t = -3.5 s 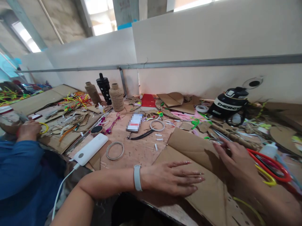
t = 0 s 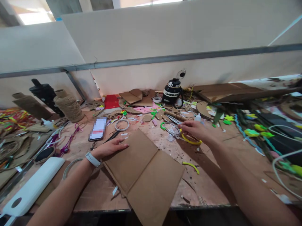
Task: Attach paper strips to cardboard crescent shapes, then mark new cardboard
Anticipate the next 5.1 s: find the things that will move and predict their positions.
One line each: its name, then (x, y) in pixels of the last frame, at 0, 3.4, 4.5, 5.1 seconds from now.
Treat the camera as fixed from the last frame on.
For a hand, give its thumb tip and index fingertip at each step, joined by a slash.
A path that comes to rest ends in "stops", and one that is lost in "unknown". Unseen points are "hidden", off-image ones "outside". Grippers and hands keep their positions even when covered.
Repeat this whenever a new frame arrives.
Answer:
folded brown cardboard sheet: (144, 171) (153, 161) (150, 157) (150, 157)
red marker pen: hidden (202, 116) hidden (152, 168)
scissors with red and yellow handles: (184, 131) (172, 133) stops
left hand: (130, 146)/(132, 144) (151, 211)/(163, 189) (151, 214)/(160, 199) (152, 215)/(160, 199)
right hand: (178, 126)/(180, 130) (197, 113)/(186, 115) unknown

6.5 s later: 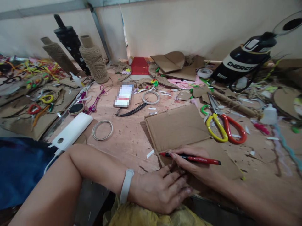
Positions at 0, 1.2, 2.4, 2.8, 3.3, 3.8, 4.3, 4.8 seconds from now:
red marker pen: (191, 158) (193, 157) (194, 151) (196, 143) (197, 144) (199, 145) (186, 153) (185, 151)
left hand: (179, 201)/(191, 189) (179, 202)/(192, 190) (179, 202)/(192, 190) (179, 203)/(193, 190) (179, 202)/(193, 190) (179, 202)/(193, 190) (177, 198)/(194, 191) (176, 196)/(194, 191)
right hand: (173, 154)/(167, 156) (175, 154)/(170, 154) (175, 147)/(170, 147) (178, 139)/(174, 140) (179, 139)/(174, 141) (181, 140)/(177, 139) (171, 151)/(167, 153) (169, 150)/(168, 154)

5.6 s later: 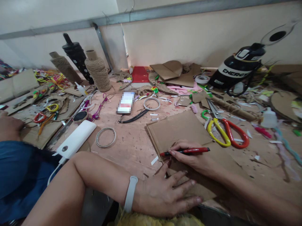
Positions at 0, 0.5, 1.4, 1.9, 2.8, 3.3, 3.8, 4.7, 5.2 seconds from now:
folded brown cardboard sheet: (189, 148) (187, 151) (187, 152) (184, 153) (186, 155) (189, 152) (180, 158) hidden hidden
red marker pen: (185, 151) (182, 143) (179, 133) (184, 125) (198, 122) (223, 122) (236, 135) (205, 117) (216, 121)
left hand: (185, 210)/(201, 200) (185, 209)/(202, 200) (186, 211)/(202, 201) (187, 211)/(203, 201) (185, 210)/(203, 202) (157, 197)/(179, 195) (186, 188)/(186, 145) unknown
right hand: (171, 150)/(168, 154) (169, 141)/(167, 143) (167, 132)/(165, 135) (173, 121)/(171, 125) (187, 117)/(183, 121) (212, 118)/(206, 114) (216, 129)/(208, 127) (190, 113)/(190, 122) (200, 117)/(199, 125)

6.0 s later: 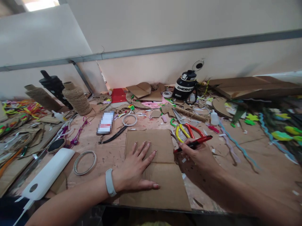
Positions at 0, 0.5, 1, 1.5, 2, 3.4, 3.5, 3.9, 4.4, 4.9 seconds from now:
folded brown cardboard sheet: hidden (152, 163) (153, 157) (159, 154) (160, 155) (160, 155) (159, 154) (159, 155) (160, 155) (161, 157)
red marker pen: (193, 144) (190, 158) (180, 137) (162, 139) (151, 149) (150, 144) (150, 143) (151, 140) (152, 135) (160, 130)
right hand: (178, 142)/(184, 150) (177, 150)/(175, 143) (168, 138)/(170, 129) (151, 138)/(149, 141) (141, 152)/(141, 152) (139, 145)/(141, 146) (140, 143)/(141, 144) (140, 139)/(141, 140) (143, 133)/(144, 136) (151, 128)/(152, 130)

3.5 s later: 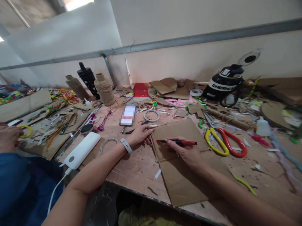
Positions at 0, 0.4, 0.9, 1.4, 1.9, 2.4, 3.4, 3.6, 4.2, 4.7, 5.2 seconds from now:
red marker pen: (177, 143) (178, 140) (181, 135) (190, 131) (197, 130) (217, 131) (243, 144) (197, 159) (186, 163) (188, 160) (192, 156)
right hand: (167, 141)/(166, 142) (167, 137)/(166, 139) (171, 132)/(169, 134) (181, 127)/(179, 130) (187, 126)/(184, 129) (205, 124)/(202, 129) (219, 141)/(220, 147) (183, 158)/(181, 157) (172, 161)/(171, 164) (174, 157)/(172, 161) (178, 153)/(176, 156)

